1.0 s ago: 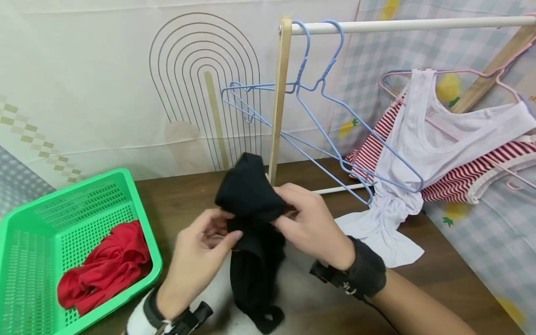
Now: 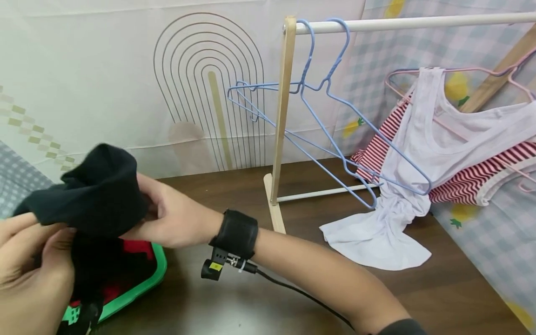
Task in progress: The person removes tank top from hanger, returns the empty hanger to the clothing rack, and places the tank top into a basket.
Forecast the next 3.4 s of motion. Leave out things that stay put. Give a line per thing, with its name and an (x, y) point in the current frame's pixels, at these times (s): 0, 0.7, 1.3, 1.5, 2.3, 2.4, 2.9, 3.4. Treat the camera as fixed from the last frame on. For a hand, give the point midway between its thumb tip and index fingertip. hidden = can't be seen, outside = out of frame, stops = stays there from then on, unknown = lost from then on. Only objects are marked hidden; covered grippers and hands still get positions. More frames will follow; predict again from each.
black tank top: (96, 214) (117, 243) (115, 243) (112, 241) (107, 251) stops
right hand: (119, 213) (136, 268) (144, 270) (137, 282) (171, 271) (185, 264) (321, 203) (485, 97)

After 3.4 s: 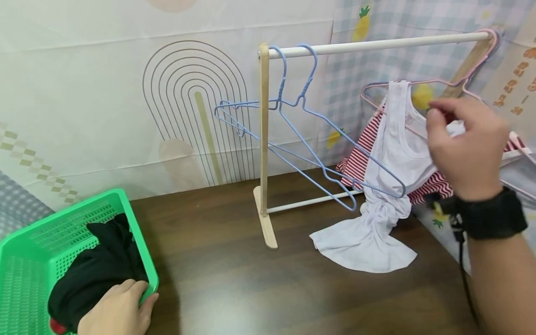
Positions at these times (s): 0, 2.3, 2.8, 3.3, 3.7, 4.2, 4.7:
white tank top: (395, 172) hidden hidden hidden (353, 261) (312, 285) (302, 299)
pink hanger: (451, 91) hidden hidden hidden (368, 252) (311, 277) (287, 277)
left hand: (156, 294) (158, 293) (158, 293) (158, 294) (158, 293) (164, 283) (235, 309)

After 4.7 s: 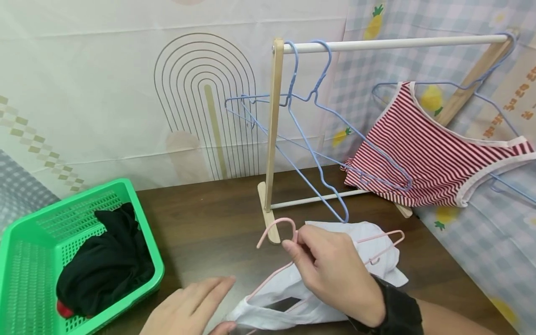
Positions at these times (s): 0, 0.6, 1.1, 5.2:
white tank top: (306, 293) (302, 285) (316, 275) (322, 274)
pink hanger: (295, 270) (304, 264) (337, 250) (332, 121)
left hand: (240, 300) (228, 304) (211, 303) unknown
right hand: (295, 250) (313, 240) (350, 223) (343, 83)

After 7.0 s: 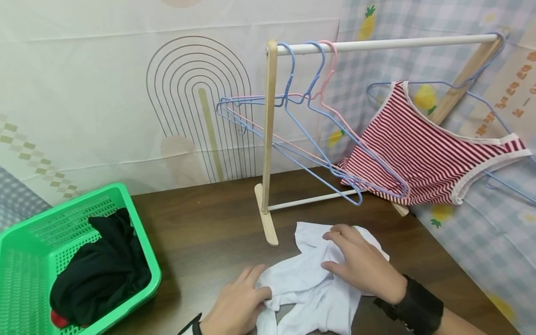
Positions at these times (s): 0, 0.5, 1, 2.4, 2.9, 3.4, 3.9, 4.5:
white tank top: (317, 277) (315, 276) (297, 275) (131, 251) (114, 257) (113, 266) (102, 264) (102, 261)
left hand: (266, 302) (272, 293) (277, 268) (118, 255) (97, 260) (105, 270) (90, 264) (93, 249)
right hand: (326, 251) (332, 254) (312, 258) (149, 242) (132, 252) (126, 271) (122, 298) (148, 289)

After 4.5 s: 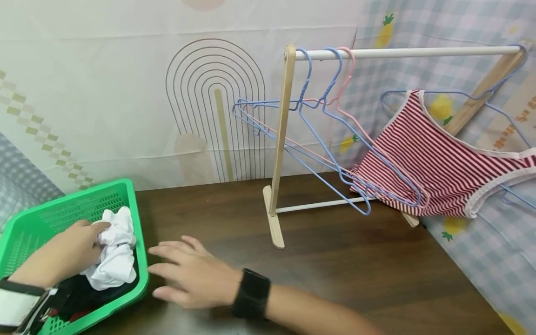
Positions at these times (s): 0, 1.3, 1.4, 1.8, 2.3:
white tank top: (114, 249) (102, 250) stops
left hand: (105, 238) (151, 281) stops
right hand: (156, 280) (486, 105) (480, 106) (499, 93) (496, 102)

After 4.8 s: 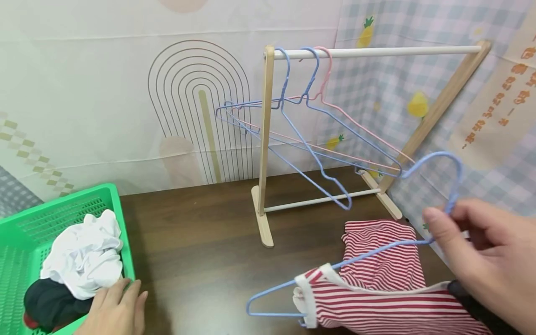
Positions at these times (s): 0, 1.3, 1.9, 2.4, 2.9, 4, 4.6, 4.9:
red and white striped tank top: (385, 288) (359, 274) (318, 298) (317, 295) (314, 290) (331, 289) stops
blue hanger: (415, 265) (315, 284) (313, 267) (328, 256) (334, 251) (346, 192) (396, 170) (428, 157)
left hand: (144, 284) (246, 313) (219, 299) (205, 297) (200, 298) outside outside outside
right hand: (429, 225) (302, 266) (311, 249) (332, 238) (343, 233) (395, 188) (455, 170) (496, 155)

